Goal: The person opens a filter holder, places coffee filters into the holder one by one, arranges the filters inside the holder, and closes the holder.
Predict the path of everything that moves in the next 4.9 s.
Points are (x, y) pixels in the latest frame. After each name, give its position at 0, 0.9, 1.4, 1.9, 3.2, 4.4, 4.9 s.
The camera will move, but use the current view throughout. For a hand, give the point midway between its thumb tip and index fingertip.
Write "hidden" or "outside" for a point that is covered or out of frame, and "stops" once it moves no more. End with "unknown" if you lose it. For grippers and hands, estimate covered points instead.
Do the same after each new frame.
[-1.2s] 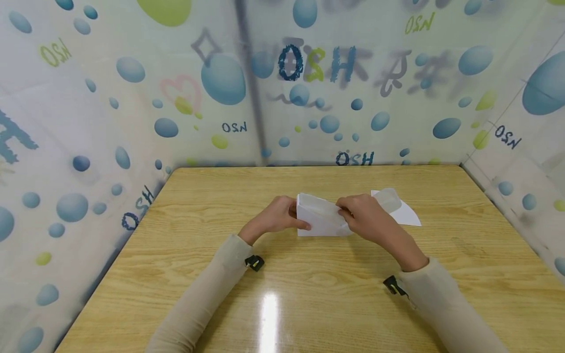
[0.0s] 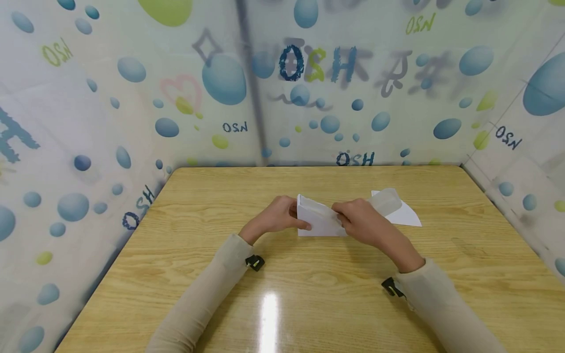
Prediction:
right hand: (331, 218) (330, 221) (328, 220) (327, 223) (339, 213) (403, 169) (413, 180)

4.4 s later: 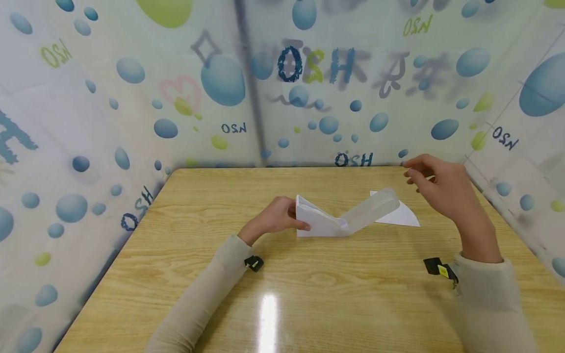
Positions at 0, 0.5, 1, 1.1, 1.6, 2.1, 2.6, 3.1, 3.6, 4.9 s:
white paper coffee filter: (395, 213) (395, 213) (395, 213) (395, 213) (395, 213) (395, 213) (396, 213) (396, 213) (397, 211) (398, 197)
right hand: (401, 170) (411, 180) (409, 193) (408, 196) (404, 207) (406, 214) (407, 217) (406, 217) (409, 216) (414, 204)

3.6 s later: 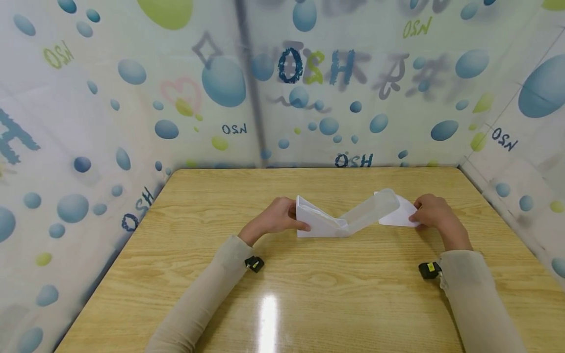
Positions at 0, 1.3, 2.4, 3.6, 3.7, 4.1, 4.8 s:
white paper coffee filter: (397, 212) (398, 197) (397, 180) (394, 169) (394, 168) (392, 163) (381, 164)
right hand: (409, 216) (414, 204) (415, 189) (413, 178) (413, 177) (414, 172) (403, 172)

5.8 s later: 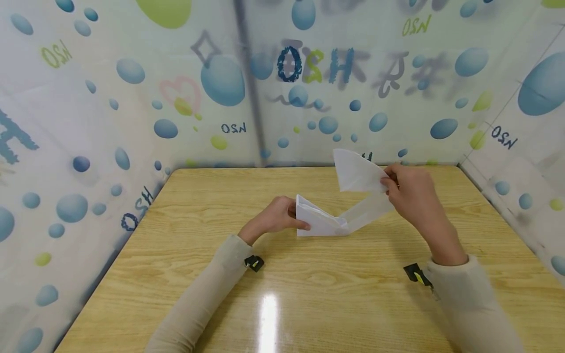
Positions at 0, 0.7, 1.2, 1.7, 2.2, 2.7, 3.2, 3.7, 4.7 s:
white paper coffee filter: (357, 173) (345, 178) (335, 182) (327, 187) (320, 191) (316, 193) stops
right hand: (378, 179) (366, 184) (356, 188) (348, 192) (340, 196) (336, 198) stops

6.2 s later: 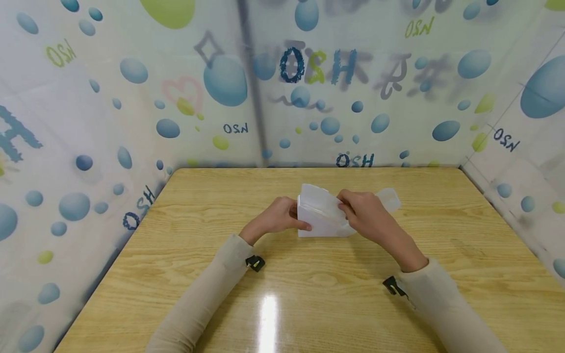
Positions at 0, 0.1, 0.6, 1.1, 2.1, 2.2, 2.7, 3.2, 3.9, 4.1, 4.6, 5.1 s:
white paper coffee filter: (320, 202) (320, 202) (319, 205) (318, 207) (317, 213) (317, 213) (316, 216) (316, 217) hidden hidden hidden hidden
right hand: (334, 206) (334, 206) (333, 208) (332, 211) (329, 216) (329, 216) (327, 220) (327, 223) (334, 216) (340, 208) (365, 188) (375, 183)

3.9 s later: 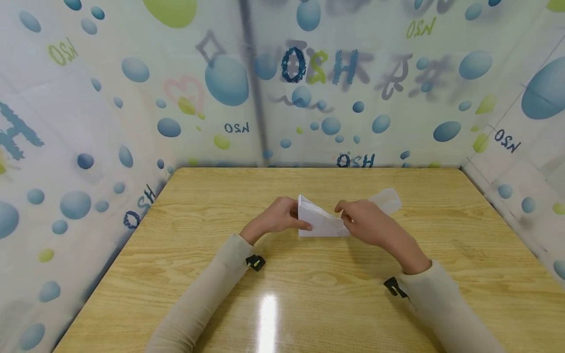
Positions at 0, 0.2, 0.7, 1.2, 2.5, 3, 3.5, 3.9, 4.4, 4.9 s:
right hand: (335, 216) (341, 208) (366, 188) (376, 183) (383, 201) (379, 201) (374, 199) (367, 196) (359, 196) (352, 196)

